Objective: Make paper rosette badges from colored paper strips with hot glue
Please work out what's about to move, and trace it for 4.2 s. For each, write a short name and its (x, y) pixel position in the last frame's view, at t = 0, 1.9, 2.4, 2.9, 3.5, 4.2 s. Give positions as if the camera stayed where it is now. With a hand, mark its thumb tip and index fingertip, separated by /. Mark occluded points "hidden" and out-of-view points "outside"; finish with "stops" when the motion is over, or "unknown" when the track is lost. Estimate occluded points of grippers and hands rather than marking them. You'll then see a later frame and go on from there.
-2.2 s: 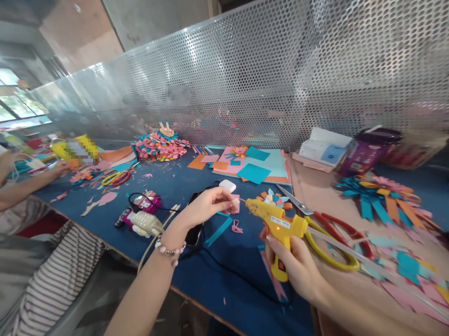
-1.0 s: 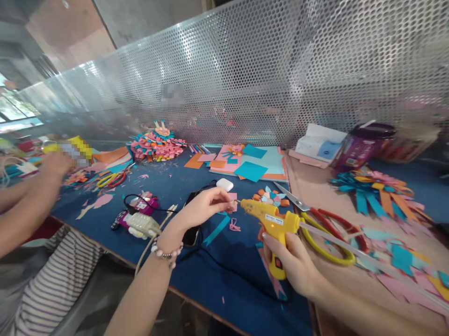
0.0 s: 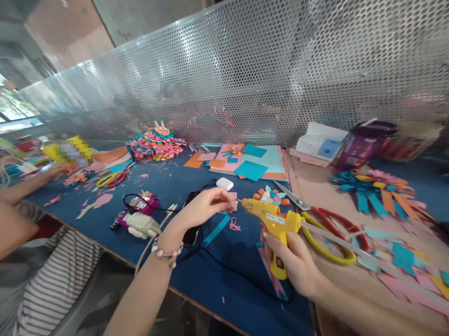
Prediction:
yellow hot glue gun: (274, 223) (198, 163) (191, 163) (182, 173) stops
small pale paper loop: (234, 200) (161, 160) (164, 159) (222, 178) (234, 186) (246, 195)
left hand: (235, 205)/(233, 205) (167, 164)/(163, 162) (167, 164)/(166, 163) (220, 182)/(222, 182) (234, 191)/(232, 190) (248, 202)/(244, 202)
right hand: (263, 231)/(274, 256) (184, 164)/(187, 172) (185, 168)/(188, 163) (274, 193)/(271, 193) (241, 192)/(242, 191) (253, 199)/(253, 203)

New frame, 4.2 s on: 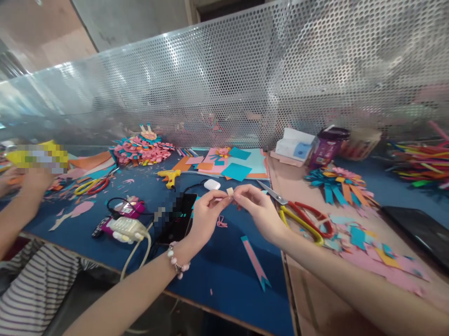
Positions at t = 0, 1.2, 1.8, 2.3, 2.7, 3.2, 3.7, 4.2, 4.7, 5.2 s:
small pale paper loop: (230, 191) (273, 214) (270, 233) stops
orange, pink and blue paper rosette: hidden (270, 200) (272, 211) (271, 212) (270, 214) stops
left hand: (232, 198)/(229, 199) (257, 202)/(259, 205) (263, 217)/(265, 223) (260, 219)/(263, 223) (262, 223)/(264, 228) (264, 225)/(265, 229) (265, 224)/(267, 230) (264, 225)/(268, 229) (264, 224)/(268, 229) (262, 229)/(271, 236)
right hand: (236, 194)/(236, 197) (273, 213)/(278, 218) (275, 230)/(274, 235) (278, 237)/(277, 233) (277, 235)/(278, 237) (277, 235)/(279, 238) (275, 235)/(279, 238) (274, 234)/(277, 235) (274, 233)/(277, 234) (279, 234)/(279, 238)

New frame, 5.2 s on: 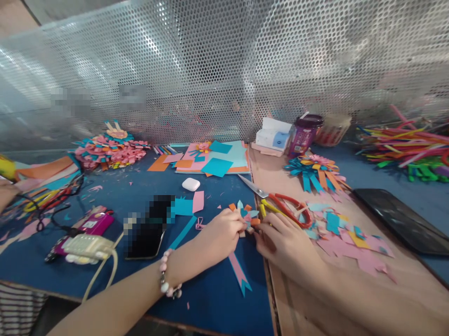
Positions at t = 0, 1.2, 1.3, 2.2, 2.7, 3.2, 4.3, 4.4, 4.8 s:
small pale paper loop: (249, 228) hidden hidden hidden hidden hidden (247, 204) stops
orange, pink and blue paper rosette: (245, 217) (237, 220) (238, 219) (242, 222) (239, 221) (234, 211) (242, 217) stops
left hand: (241, 227)/(251, 234) (224, 206)/(226, 202) (230, 211)/(227, 206) (243, 240)/(243, 222) (235, 230)/(242, 224) (241, 228)/(237, 182) (243, 214)/(242, 194) stops
right hand: (258, 231)/(258, 234) (256, 225)/(252, 219) (256, 225)/(252, 221) (250, 236)/(250, 228) (249, 236)/(241, 221) (252, 212)/(248, 206) (253, 211)/(256, 213) (253, 212)/(255, 215) (252, 212)/(255, 217)

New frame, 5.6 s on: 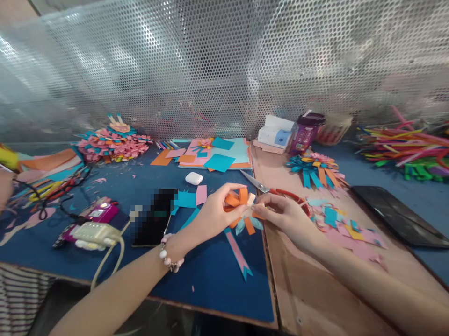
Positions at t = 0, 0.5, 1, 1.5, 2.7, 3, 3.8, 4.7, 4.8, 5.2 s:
orange, pink and blue paper rosette: (246, 210) (247, 210) (249, 211) (251, 212) (230, 208) (226, 214) (234, 213) stops
teal notched paper strip: (190, 218) (190, 218) (190, 218) (190, 218) (190, 218) (192, 231) (219, 242) (216, 257) stops
teal notched paper strip: hidden hidden hidden hidden hidden hidden (199, 193) (261, 254) (258, 255) (255, 260)
teal paper rectangle: (186, 199) (186, 199) (186, 199) (186, 199) (186, 199) (186, 199) (186, 199) (219, 228) (215, 229) (179, 205)
left hand: (246, 206)/(245, 188) (249, 207)/(247, 187) (249, 207)/(246, 187) (251, 207)/(248, 189) (208, 255)/(215, 236) (201, 283)/(201, 248) (228, 312)/(231, 263) (217, 236)/(219, 216) (211, 234)/(213, 214) (180, 212)/(178, 192)
right hand: (254, 204)/(259, 212) (256, 202)/(253, 204) (257, 204)/(262, 211) (259, 205)/(264, 212) (241, 224)/(238, 212) (223, 219)/(219, 214) (194, 177)/(195, 183) (251, 225)/(249, 228) (251, 232)/(246, 227) (263, 260)/(248, 251)

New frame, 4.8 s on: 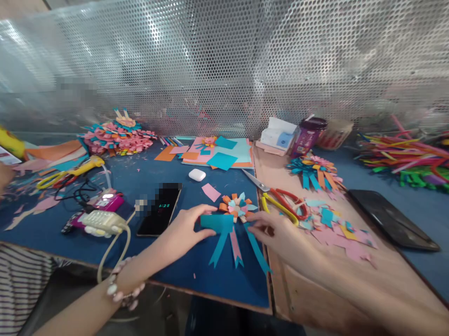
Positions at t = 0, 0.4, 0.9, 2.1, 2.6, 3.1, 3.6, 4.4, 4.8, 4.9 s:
teal notched paper strip: (218, 249) (218, 249) (222, 244) (219, 239) (219, 248) (226, 250) stops
teal paper rectangle: (217, 223) (183, 199) (186, 203) stops
left hand: (214, 227)/(216, 209) (184, 205)/(184, 186) (220, 263)/(231, 244) (226, 261)/(242, 248) (218, 264)/(230, 247) (221, 271)/(232, 251) (223, 270)/(232, 246) (222, 269)/(238, 251) (227, 249)/(234, 222) (230, 243)/(235, 214)
right hand: (252, 227)/(247, 222) (262, 253)/(248, 245) (258, 227)/(246, 221) (248, 225)/(242, 219) (257, 236)/(249, 228) (259, 252)/(249, 242) (262, 244)/(248, 237) (260, 244)/(247, 238) (259, 242)/(247, 231) (259, 243)/(247, 233)

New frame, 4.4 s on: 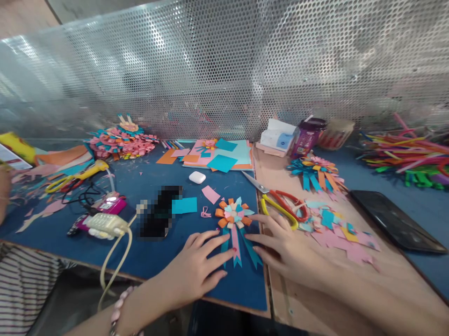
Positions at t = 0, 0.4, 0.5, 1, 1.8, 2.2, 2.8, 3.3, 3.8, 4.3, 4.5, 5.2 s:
left hand: (221, 270)/(237, 253) (225, 251)/(232, 224) (229, 245)/(233, 216) (236, 234)/(240, 212) (231, 222)/(238, 213) (234, 231)/(237, 214) (236, 244)/(237, 214) (235, 241)/(236, 211) (236, 241)/(238, 210) (185, 212)/(189, 193) (163, 182)/(168, 177) (187, 202)/(186, 186)
right hand: (258, 245)/(245, 239) (257, 244)/(245, 233) (257, 244)/(245, 234) (255, 243)/(244, 231) (258, 247)/(246, 240) (257, 245)/(244, 234) (259, 238)/(250, 234) (251, 234)/(253, 237) (257, 228)/(253, 231) (241, 226)/(242, 237) (168, 226)/(187, 254) (148, 229)/(167, 250)

